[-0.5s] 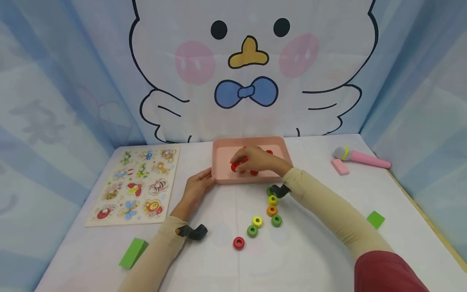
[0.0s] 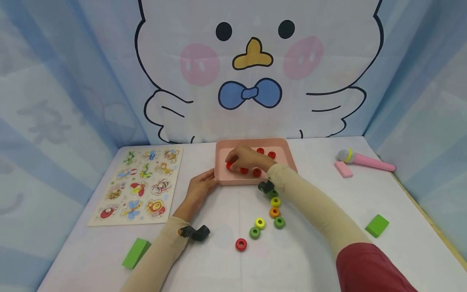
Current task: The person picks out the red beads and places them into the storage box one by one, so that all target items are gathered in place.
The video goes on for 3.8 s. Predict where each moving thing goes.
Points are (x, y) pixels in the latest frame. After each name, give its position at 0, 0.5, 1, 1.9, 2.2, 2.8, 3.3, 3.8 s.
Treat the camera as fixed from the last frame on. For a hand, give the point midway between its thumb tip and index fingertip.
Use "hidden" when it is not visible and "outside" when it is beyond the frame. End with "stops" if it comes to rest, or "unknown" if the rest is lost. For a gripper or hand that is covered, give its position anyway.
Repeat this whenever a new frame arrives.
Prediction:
red bead: (241, 244) (241, 244) (241, 244) (241, 244) (241, 244) (239, 205) (229, 154) (233, 154)
right hand: (229, 165) (230, 165) (235, 166) (241, 232) (241, 243) (240, 207) (230, 153) (233, 153)

